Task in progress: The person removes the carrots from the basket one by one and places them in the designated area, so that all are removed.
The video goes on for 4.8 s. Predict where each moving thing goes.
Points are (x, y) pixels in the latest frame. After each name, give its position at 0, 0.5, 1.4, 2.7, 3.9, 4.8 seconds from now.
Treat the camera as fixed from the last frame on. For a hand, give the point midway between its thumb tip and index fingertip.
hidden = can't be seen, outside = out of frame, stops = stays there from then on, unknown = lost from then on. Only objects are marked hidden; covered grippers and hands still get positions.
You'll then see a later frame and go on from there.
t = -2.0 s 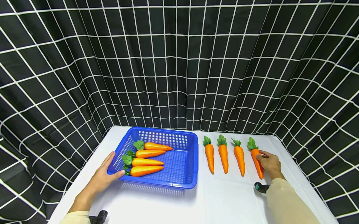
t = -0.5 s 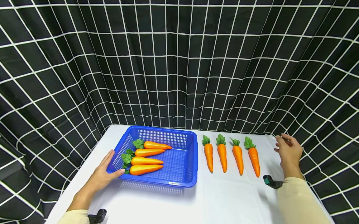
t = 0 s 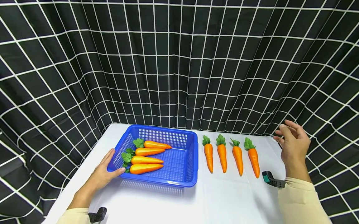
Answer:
right hand: (287, 122) (287, 110) (244, 98) (171, 118) (144, 154) (141, 166)

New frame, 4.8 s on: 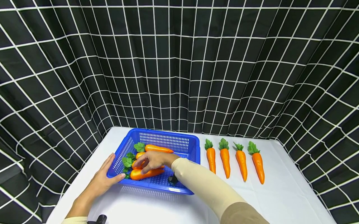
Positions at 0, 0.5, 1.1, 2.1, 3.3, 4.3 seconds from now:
orange toy carrot with thin green leaves: (144, 174) (146, 176) (146, 179) (147, 178) (142, 157) (156, 132)
right hand: (141, 171) (141, 174) (143, 178) (142, 176) (140, 152) (159, 122)

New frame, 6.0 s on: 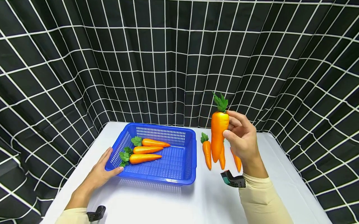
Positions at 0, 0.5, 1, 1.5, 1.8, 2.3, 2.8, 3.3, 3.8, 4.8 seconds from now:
orange toy carrot with thin green leaves: (219, 133) (228, 139) (228, 150) (227, 161) (223, 166) (217, 173) (214, 179) (214, 183) (214, 186) (213, 187)
right hand: (229, 121) (240, 129) (239, 139) (234, 151) (230, 156) (224, 163) (219, 169) (217, 172) (216, 175) (217, 175)

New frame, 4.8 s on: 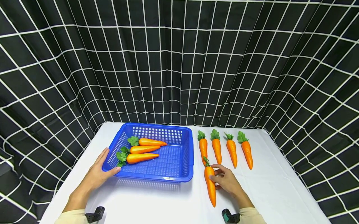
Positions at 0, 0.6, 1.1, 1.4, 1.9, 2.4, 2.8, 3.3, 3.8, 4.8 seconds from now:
right hand: (213, 172) (215, 172) (220, 161) (221, 153) (220, 139) (214, 129) (210, 123) (202, 112) (179, 111) (148, 127)

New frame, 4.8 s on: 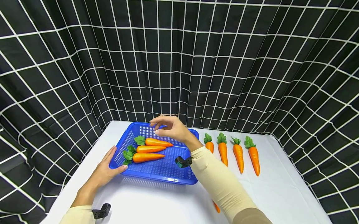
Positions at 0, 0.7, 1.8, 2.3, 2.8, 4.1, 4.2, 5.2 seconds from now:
orange toy carrot with broad green leaves: (146, 157) (146, 157) (147, 161) (146, 166) (146, 162) (148, 144) (148, 142) (153, 138)
right hand: (157, 128) (145, 144) (145, 159) (144, 165) (144, 161) (147, 138) (148, 137) (155, 131)

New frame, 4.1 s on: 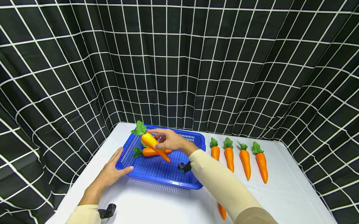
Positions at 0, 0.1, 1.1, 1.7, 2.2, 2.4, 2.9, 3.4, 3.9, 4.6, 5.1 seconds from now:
orange toy carrot with broad green leaves: (154, 146) (154, 144) (160, 140) (164, 143) (173, 143) (177, 143) (188, 144) (200, 147) (212, 152) (230, 159) (240, 163)
right hand: (154, 141) (155, 139) (161, 133) (168, 135) (177, 135) (181, 135) (194, 136) (207, 138) (220, 143) (239, 150) (249, 155)

